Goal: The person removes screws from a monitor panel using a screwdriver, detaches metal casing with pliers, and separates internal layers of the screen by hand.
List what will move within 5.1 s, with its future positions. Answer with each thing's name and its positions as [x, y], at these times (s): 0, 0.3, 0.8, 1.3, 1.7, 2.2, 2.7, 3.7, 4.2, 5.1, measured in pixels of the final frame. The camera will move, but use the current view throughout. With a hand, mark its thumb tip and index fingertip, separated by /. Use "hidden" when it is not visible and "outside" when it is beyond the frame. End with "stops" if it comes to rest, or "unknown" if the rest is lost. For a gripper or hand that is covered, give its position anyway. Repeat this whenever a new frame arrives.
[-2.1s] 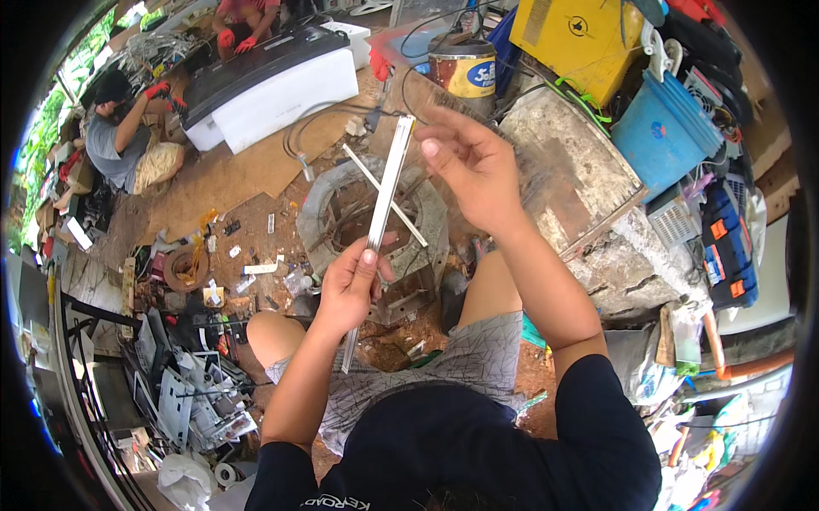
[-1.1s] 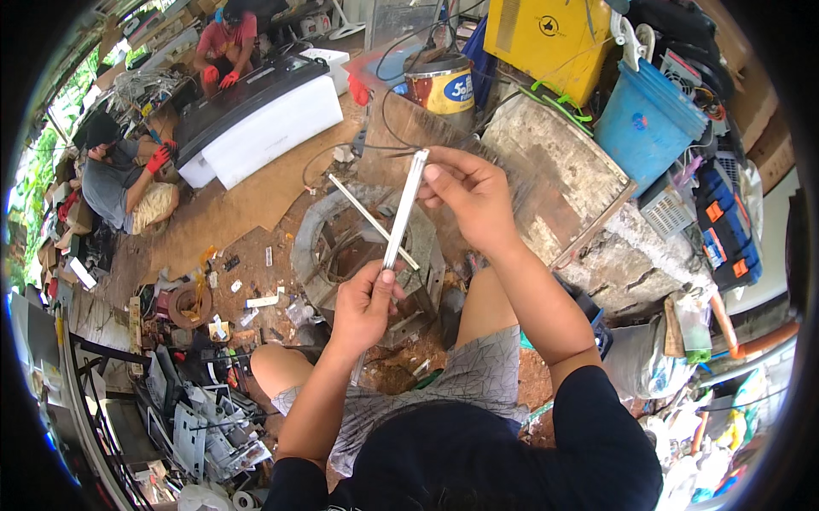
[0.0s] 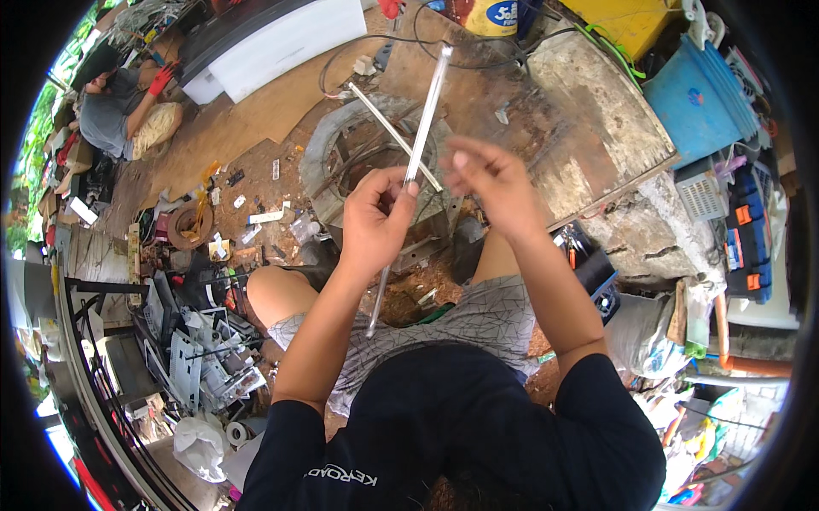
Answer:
long thin metal backlight strip with wires: [415, 164] [377, 155] [384, 178] [347, 158] [347, 184] [342, 178] [341, 172] [316, 161] [307, 159] [383, 202]
left hand: [412, 183]/[410, 173] [372, 135]/[372, 138] [382, 165]/[375, 144] [349, 158]/[342, 132] [313, 163]/[309, 134] [305, 163]/[296, 139] [305, 162]/[289, 136] [332, 167]/[301, 137] [354, 186]/[319, 152] [397, 248]/[390, 212]
right hand: [454, 159]/[447, 144] [413, 246]/[404, 225] [420, 235]/[406, 218] [438, 237]/[428, 216] [448, 250]/[438, 217] [451, 247]/[447, 222] [451, 239]/[450, 220] [450, 246]/[452, 224] [445, 238]/[444, 223] [364, 173]/[357, 136]

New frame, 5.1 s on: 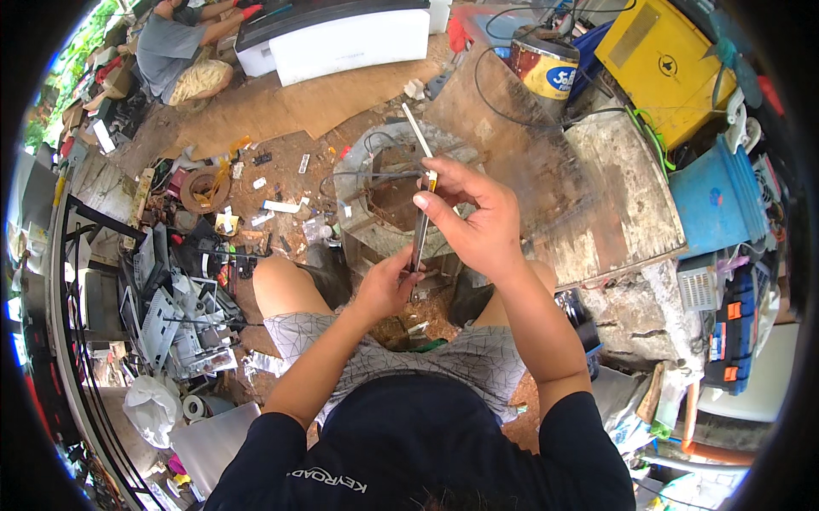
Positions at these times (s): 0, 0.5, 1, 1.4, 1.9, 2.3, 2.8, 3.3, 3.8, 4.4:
long thin metal backlight strip with wires: [421, 230] [420, 236] [419, 236] [420, 234] [423, 236] [419, 243] [418, 255] [416, 259] [414, 262] [354, 233]
left hand: [414, 275]/[418, 240] [416, 275]/[416, 243] [413, 276]/[409, 243] [416, 276]/[414, 246] [420, 281]/[417, 253] [421, 233]/[406, 202] [415, 228]/[409, 208] [412, 232]/[408, 212] [409, 224]/[396, 200] [219, 181]/[223, 172]
right hand: [422, 200]/[425, 163] [425, 205]/[428, 169] [428, 207]/[430, 176] [427, 208]/[430, 175] [432, 197]/[433, 167] [424, 198]/[425, 178] [416, 225]/[423, 210] [414, 233]/[424, 216] [421, 225]/[422, 208] [473, 297]/[476, 255]

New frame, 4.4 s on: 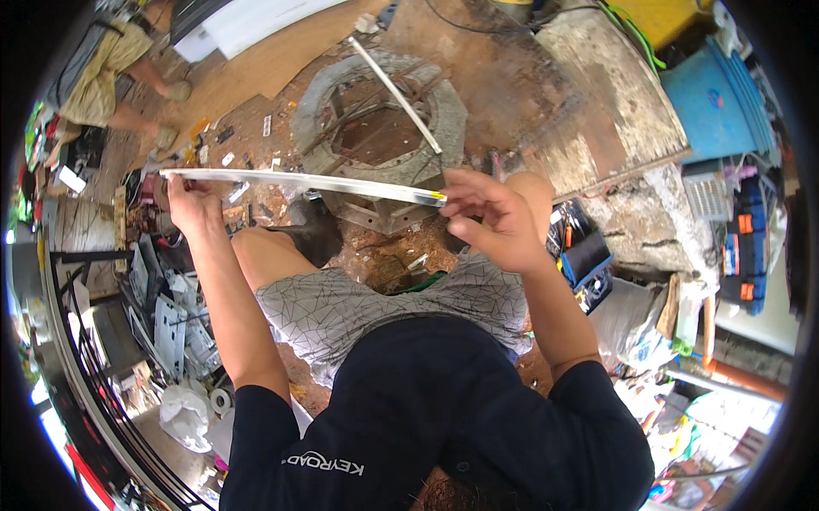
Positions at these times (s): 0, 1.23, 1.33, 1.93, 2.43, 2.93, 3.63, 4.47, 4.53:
long thin metal backlight strip with wires: [310, 181] [320, 178] [319, 176] [317, 177] [317, 167] [304, 166] [358, 198] [376, 213] [376, 213]
left hand: [172, 175]/[174, 164] [193, 175]/[200, 158] [193, 174]/[201, 157] [191, 170]/[191, 155] [190, 165]/[188, 147] [196, 161]/[191, 146] [359, 188]/[347, 166] [377, 194]/[375, 173] [377, 193]/[374, 171]
right hand: [453, 224]/[447, 175] [447, 208]/[447, 190] [450, 206]/[450, 188] [463, 196]/[455, 193] [470, 183]/[458, 189] [461, 192]/[456, 187] [352, 159]/[347, 134] [369, 146]/[365, 135] [368, 146]/[366, 135]

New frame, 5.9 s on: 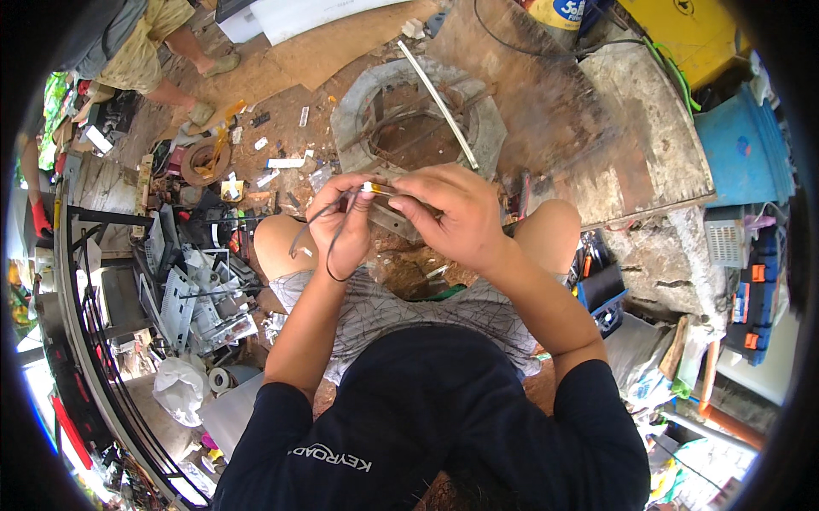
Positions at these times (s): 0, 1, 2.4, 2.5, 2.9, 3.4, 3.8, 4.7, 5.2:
long thin metal backlight strip with wires: [399, 199] [397, 197] [462, 187] [465, 191] [464, 184] [458, 181] [458, 178] [403, 163] [378, 154]
left hand: [370, 188]/[367, 180] [368, 191]/[363, 180] [464, 146]/[462, 127] [472, 141]/[470, 122] [467, 139]/[466, 119] [463, 137]/[458, 118] [457, 134]/[451, 115] [284, 112]/[289, 97] [260, 124]/[264, 112]
right hand: [397, 202]/[402, 185] [383, 194]/[385, 183] [486, 140]/[478, 119] [491, 135]/[484, 115] [489, 128]/[481, 109] [480, 130]/[473, 110] [474, 133]/[468, 112] outside [465, 193]/[465, 158]

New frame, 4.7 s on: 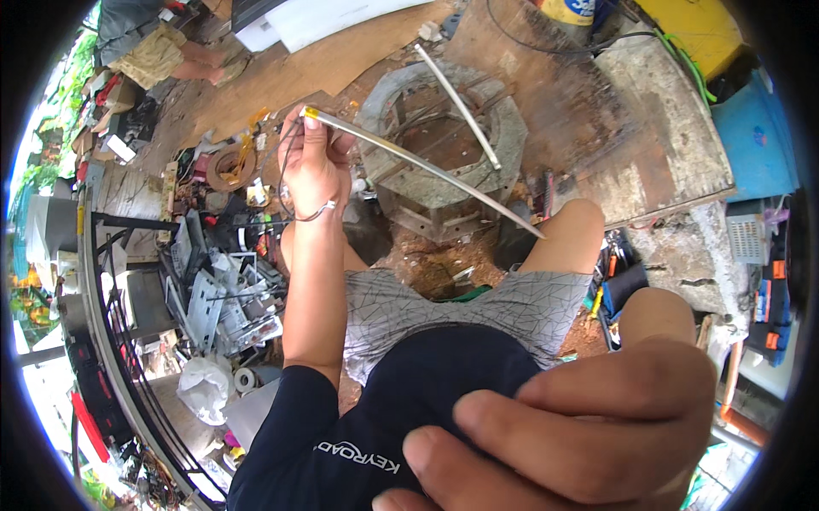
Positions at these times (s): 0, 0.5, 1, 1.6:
long thin metal backlight strip with wires: [425, 165] [400, 157] [399, 157] [360, 168]
left hand: [307, 118]/[310, 104] [284, 130]/[287, 119] [284, 129]/[286, 118] [285, 125]/[293, 106]
right hand: outside [487, 193]/[485, 159] [491, 204]/[490, 185] [437, 232]/[438, 210]

